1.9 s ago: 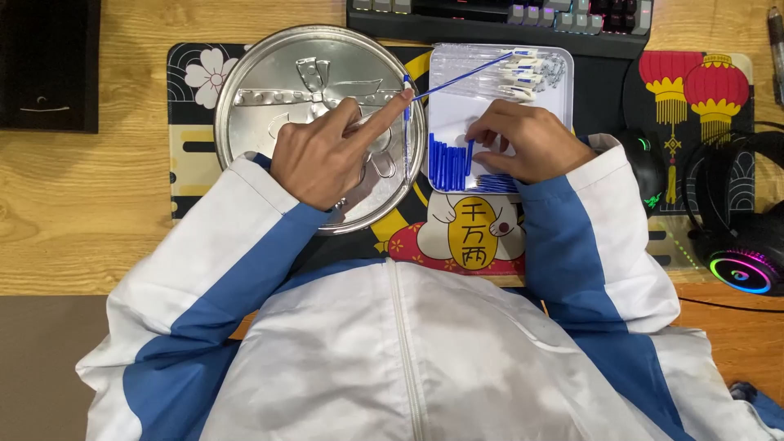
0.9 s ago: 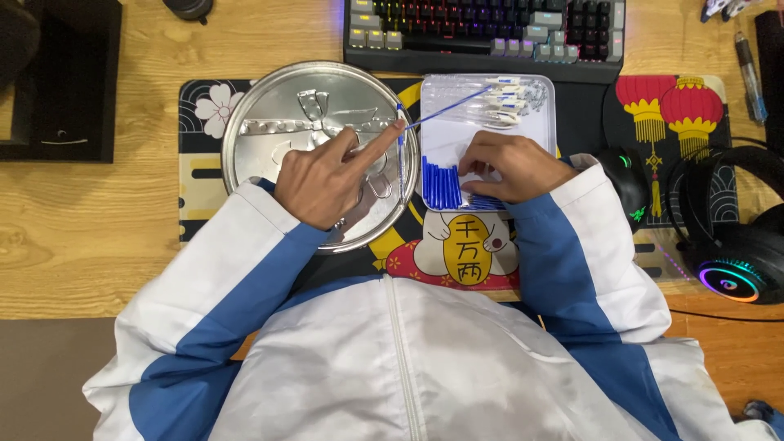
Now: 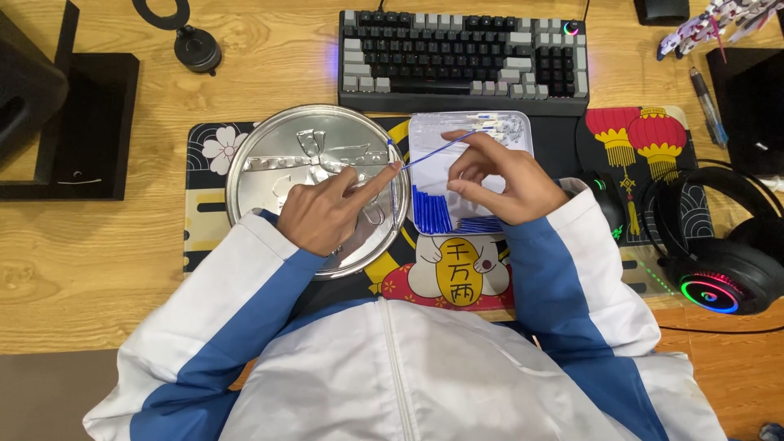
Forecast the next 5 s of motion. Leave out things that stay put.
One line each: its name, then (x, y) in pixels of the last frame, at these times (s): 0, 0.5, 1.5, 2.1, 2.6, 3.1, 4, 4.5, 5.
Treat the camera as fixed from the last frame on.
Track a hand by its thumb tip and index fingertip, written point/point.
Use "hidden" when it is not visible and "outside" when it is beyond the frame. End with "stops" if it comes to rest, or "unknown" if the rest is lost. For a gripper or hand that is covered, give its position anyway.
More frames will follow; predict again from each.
thin blue ink refill: (439, 149) (462, 144) (491, 192) (494, 213) hidden hidden hidden hidden hidden
left hand: (358, 190)/(395, 167) (358, 185)/(397, 163) (366, 186)/(395, 163) (363, 184)/(398, 162) (368, 195)/(400, 173) (379, 195)/(399, 188) (387, 209)/(396, 206) (371, 188)/(395, 194) (368, 186)/(393, 192)
right hand: (454, 187)/(448, 136) (522, 130)/(500, 138) (499, 198)/(498, 188) (506, 216)/(500, 208) (470, 196)/(464, 179) (412, 207)/(402, 192) (409, 213)/(398, 203) (517, 114)/(523, 110) (515, 103)/(518, 102)

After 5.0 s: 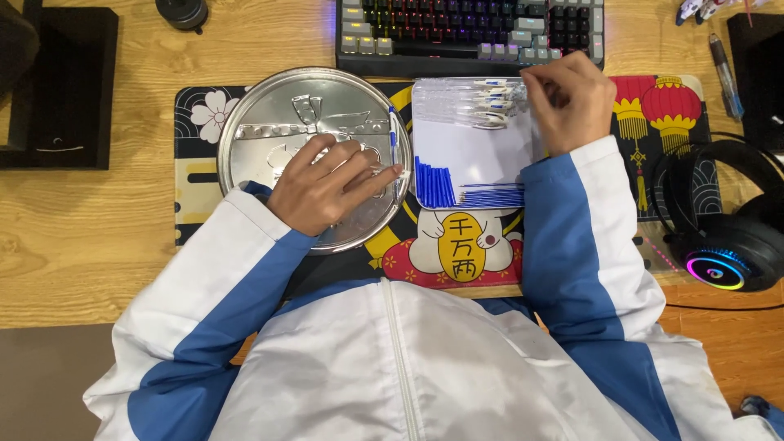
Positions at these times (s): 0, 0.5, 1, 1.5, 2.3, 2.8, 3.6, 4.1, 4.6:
clear pen barrel with white clip: (391, 175) (393, 174) (459, 90) (458, 88) hidden hidden hidden hidden hidden
clear pen with white and blue clip: (393, 132) (393, 132) (393, 132) (393, 132) (386, 140) (347, 140) (376, 142) (384, 142) (389, 145)
left hand: (369, 158)/(395, 165) (381, 172)/(399, 152) (371, 153)/(387, 122) (362, 155)/(384, 129) (382, 183)/(389, 165) (356, 161)/(353, 156) (367, 154)/(376, 132) (364, 164)/(386, 131) (364, 180)/(391, 130)
right hand: (525, 71)/(528, 70) (397, 173)/(393, 164) (490, 79)/(487, 72) (488, 88)/(491, 81) (424, 141)/(424, 142) (417, 156)/(418, 155) (384, 196)/(377, 188) (380, 197)/(375, 193) (370, 203)/(367, 201)

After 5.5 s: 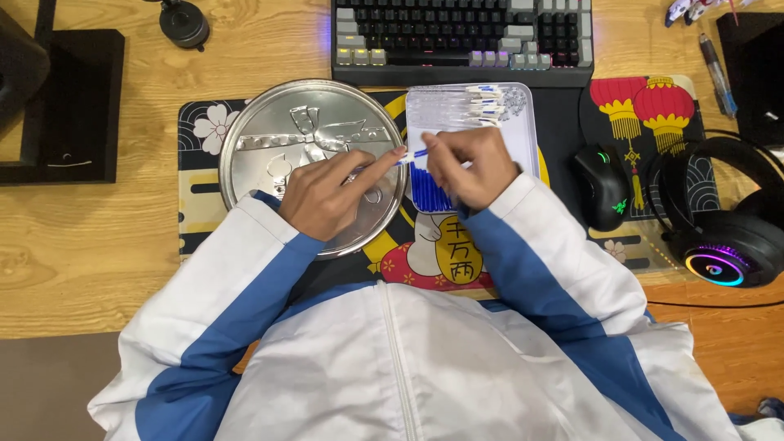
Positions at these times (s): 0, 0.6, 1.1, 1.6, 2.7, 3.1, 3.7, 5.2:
clear pen with white and blue clip: (394, 162) (372, 150) (371, 151) (373, 149) (375, 156) (375, 156) (390, 173) (389, 197)
short blue pen plunger: (425, 152) (461, 146) (448, 152) (443, 153) (432, 183) (431, 184) hidden hidden
left hand: (370, 173)/(399, 153) (348, 160)/(376, 134) (351, 159)/(376, 135) (356, 160)/(378, 136) (358, 164)/(382, 142) (358, 166)/(381, 143) (379, 176)/(388, 164) (379, 186)/(394, 170)
right hand: (425, 136)/(435, 180) (466, 130)/(487, 149) (456, 169)/(472, 171) (444, 158)/(455, 155) (430, 190)/(449, 189) (428, 188)/(447, 190) (413, 178)/(403, 161) (406, 183)/(399, 180)

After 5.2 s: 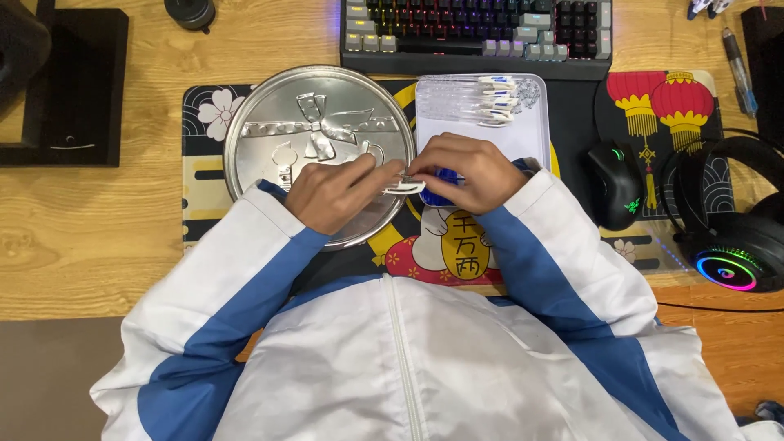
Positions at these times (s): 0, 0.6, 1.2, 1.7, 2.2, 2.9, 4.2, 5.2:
clear pen with white and blue clip: (396, 189) (389, 184) (386, 181) (388, 190) (390, 178) (390, 170) (467, 87) (468, 85)
thin blue ink refill: hidden (456, 161) (492, 185) stops
left hand: (386, 177)/(402, 161) (385, 168)/(378, 171) (381, 165)/(384, 161) (383, 174)/(389, 168) (382, 175)/(393, 152) (376, 170)/(389, 142) (374, 151)/(379, 110) (373, 156)/(377, 120)
right hand: (414, 175)/(406, 172) (454, 161)/(450, 155) (487, 186)/(485, 178) (422, 184)/(413, 158) (489, 105)/(491, 96) (536, 65)/(534, 63) (495, 93)/(494, 83) (499, 92)/(497, 85)

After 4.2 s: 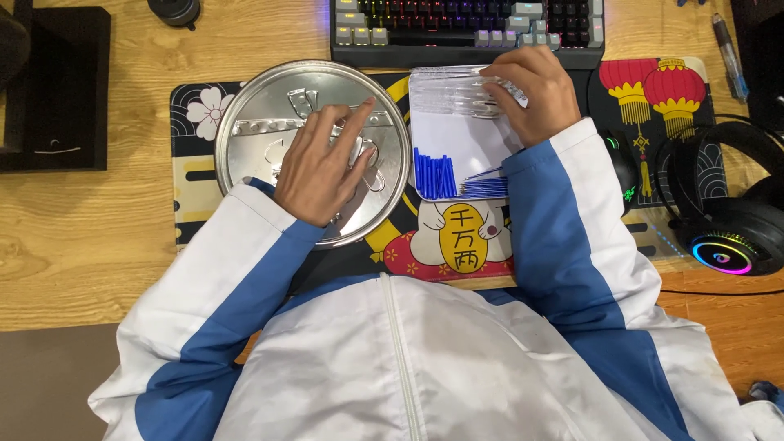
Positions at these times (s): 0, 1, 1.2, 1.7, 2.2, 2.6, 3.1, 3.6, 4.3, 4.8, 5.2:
clear pen barrel with white clip: hidden hidden hidden hidden hidden hidden hidden hidden hidden (459, 116) (403, 153)
left hand: (368, 144)/(371, 101) (366, 149)/(369, 112) (360, 147)/(363, 118) (364, 150)/(357, 139) (325, 152)/(318, 198) (321, 160)/(311, 202) (318, 161)/(305, 203) (322, 157)/(309, 191) (322, 157)/(309, 192) (354, 139)/(354, 139) (373, 151)/(380, 144)
right hand: (487, 81)/(486, 71) (491, 81)/(490, 73) (491, 80)/(488, 73) (467, 92)/(471, 90) (510, 99)/(522, 155) (499, 77)/(492, 103) (472, 100)/(467, 91) (462, 110)/(465, 97) (463, 110)/(464, 100) (453, 118)/(453, 108) (414, 157)/(415, 149)

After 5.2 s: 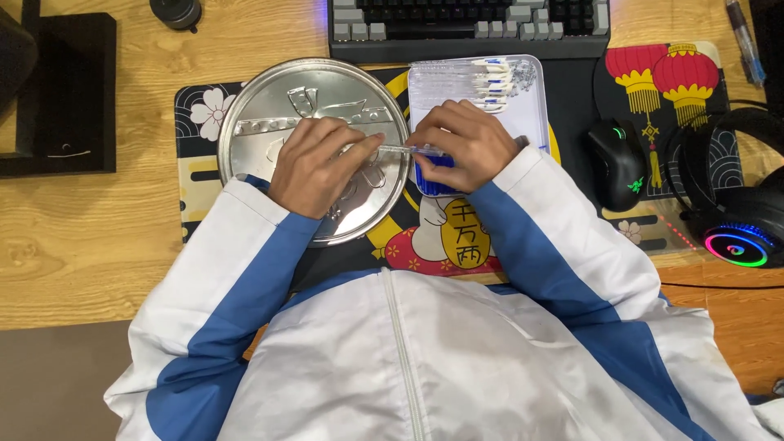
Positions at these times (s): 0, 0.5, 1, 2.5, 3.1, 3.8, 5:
clear pen barrel with white clip: (402, 149) (406, 131) (404, 135) (413, 122) (410, 121) (407, 121) (408, 134)
left hand: (371, 148)/(378, 141) (361, 136)/(368, 128) (361, 139)/(371, 132) (364, 139)/(368, 128) (361, 139)/(366, 132) (358, 139)/(363, 132) (361, 147)/(371, 135)
right hand: (414, 153)/(414, 145) (527, 90)/(526, 80) (525, 106)/(527, 96) (472, 99)/(464, 92) (468, 93)/(460, 87) (464, 102)/(457, 93) (447, 131)/(451, 114)

